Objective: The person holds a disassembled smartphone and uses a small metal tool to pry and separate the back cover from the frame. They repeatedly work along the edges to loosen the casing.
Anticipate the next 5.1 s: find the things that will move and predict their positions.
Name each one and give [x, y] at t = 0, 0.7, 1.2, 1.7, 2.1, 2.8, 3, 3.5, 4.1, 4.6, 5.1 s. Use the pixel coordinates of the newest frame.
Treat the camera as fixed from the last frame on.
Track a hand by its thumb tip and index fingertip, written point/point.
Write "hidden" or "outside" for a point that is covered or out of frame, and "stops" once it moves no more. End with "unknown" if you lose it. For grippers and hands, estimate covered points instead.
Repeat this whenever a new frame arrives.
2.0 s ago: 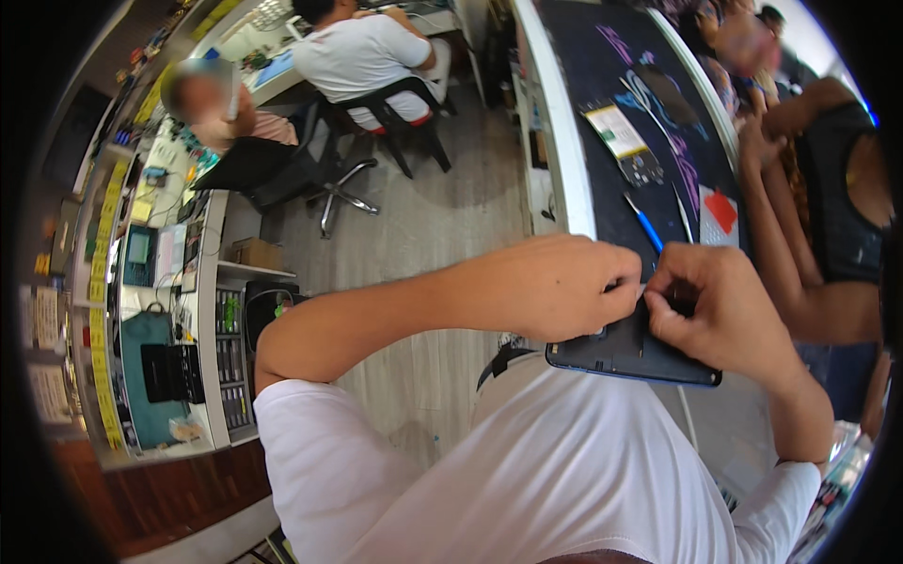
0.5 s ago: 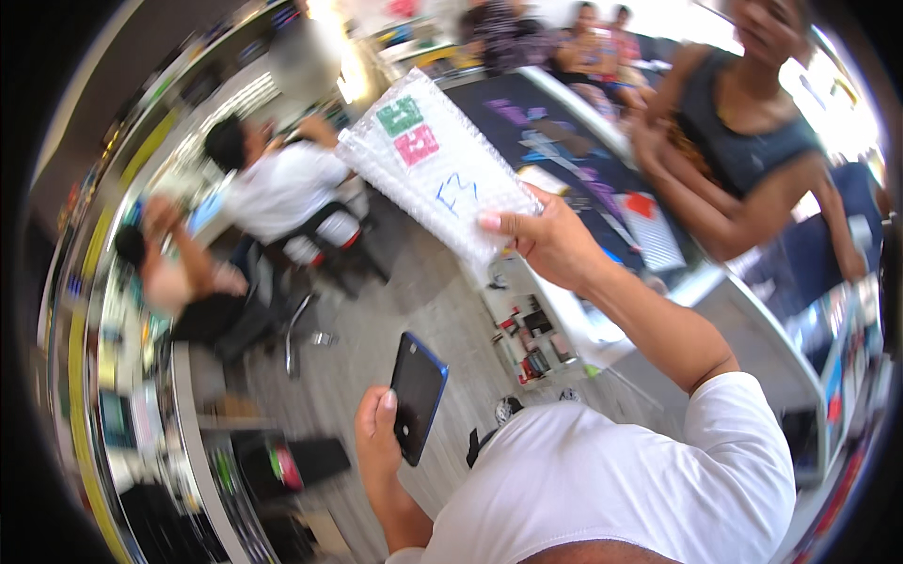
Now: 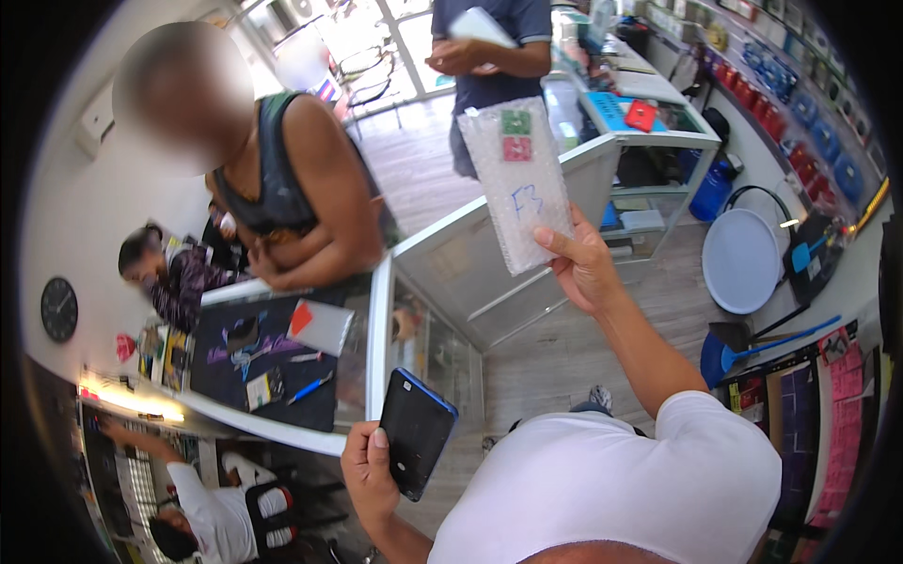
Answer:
black phone back cover with blue rim: [415, 431] [614, 314] [507, 403] [385, 469] [361, 461] [368, 421] [347, 423] [351, 416] [339, 417] [340, 417] [345, 422]
bubble wrap package marked F3: [516, 183] [525, 88] [451, 105] hidden hidden hidden hidden hidden hidden hidden hidden
left hand: [378, 431]/[389, 435] [587, 317]/[590, 336] [461, 413]/[478, 424] [355, 448]/[375, 460] [327, 441]/[349, 456] [327, 410]/[345, 425] [327, 408]/[344, 425] [327, 401]/[343, 397] [315, 404]/[333, 419] stops
right hand: [544, 231]/[537, 198] [540, 98]/[538, 99] [520, 84]/[497, 75] [342, 444]/[351, 431] [312, 435]/[334, 434] unknown

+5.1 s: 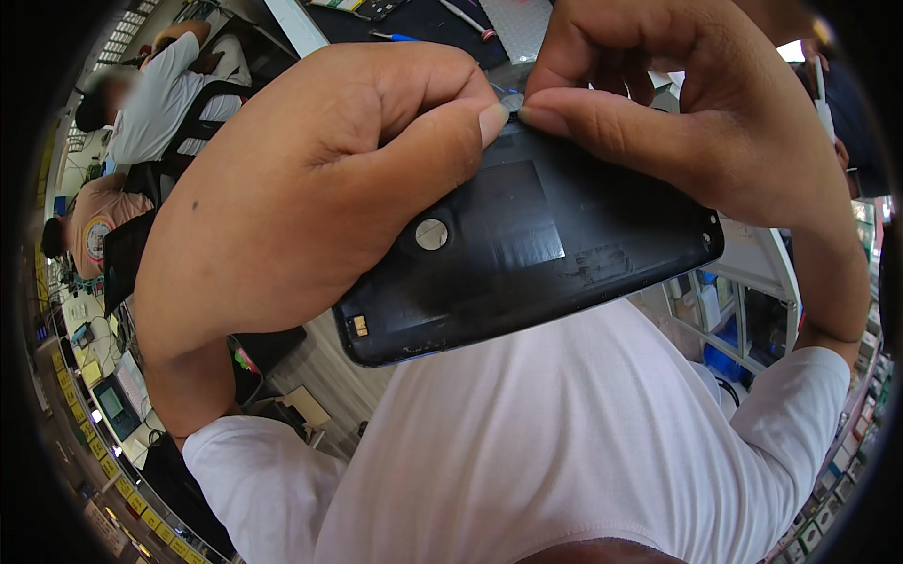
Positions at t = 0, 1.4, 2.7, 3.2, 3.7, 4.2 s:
black phone back cover with blue rim: [531, 231] [514, 263] [521, 261] [524, 253] stops
left hand: [492, 126]/[468, 167] [466, 158]/[484, 162] [474, 157]/[470, 186] [479, 146]/[497, 139] [482, 152]/[460, 195] [483, 147]/[462, 191]
right hand: [357, 224]/[364, 205] [487, 228]/[471, 204] [530, 189]/[500, 167] [574, 174]/[549, 151] [520, 153]/[483, 130] [512, 139]/[474, 118]

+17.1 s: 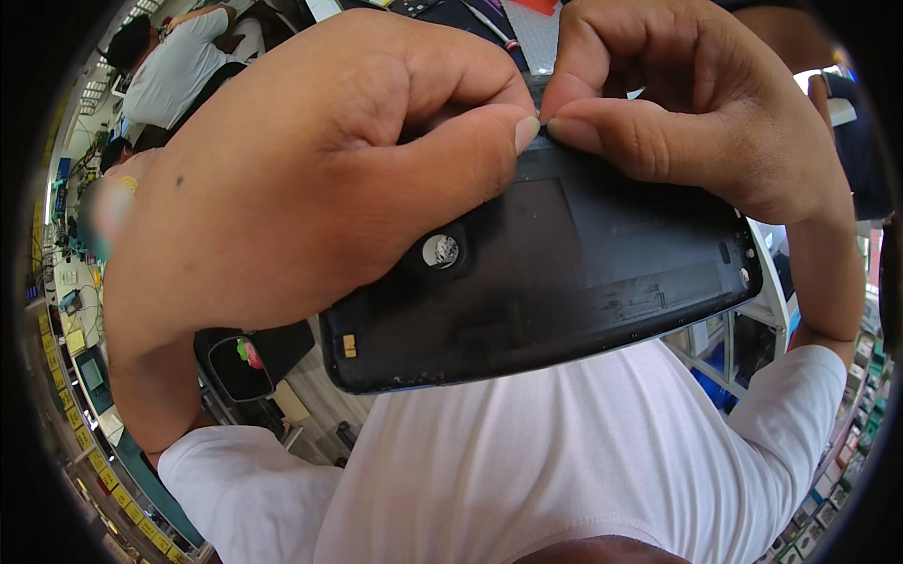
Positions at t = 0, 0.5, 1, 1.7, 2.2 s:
black phone back cover with blue rim: [547, 259] [542, 245] [542, 227] [533, 210] [529, 193]
left hand: [540, 126]/[520, 178] [480, 136]/[469, 147] [461, 139]/[474, 131] [430, 149]/[467, 120] [419, 134]/[455, 95]

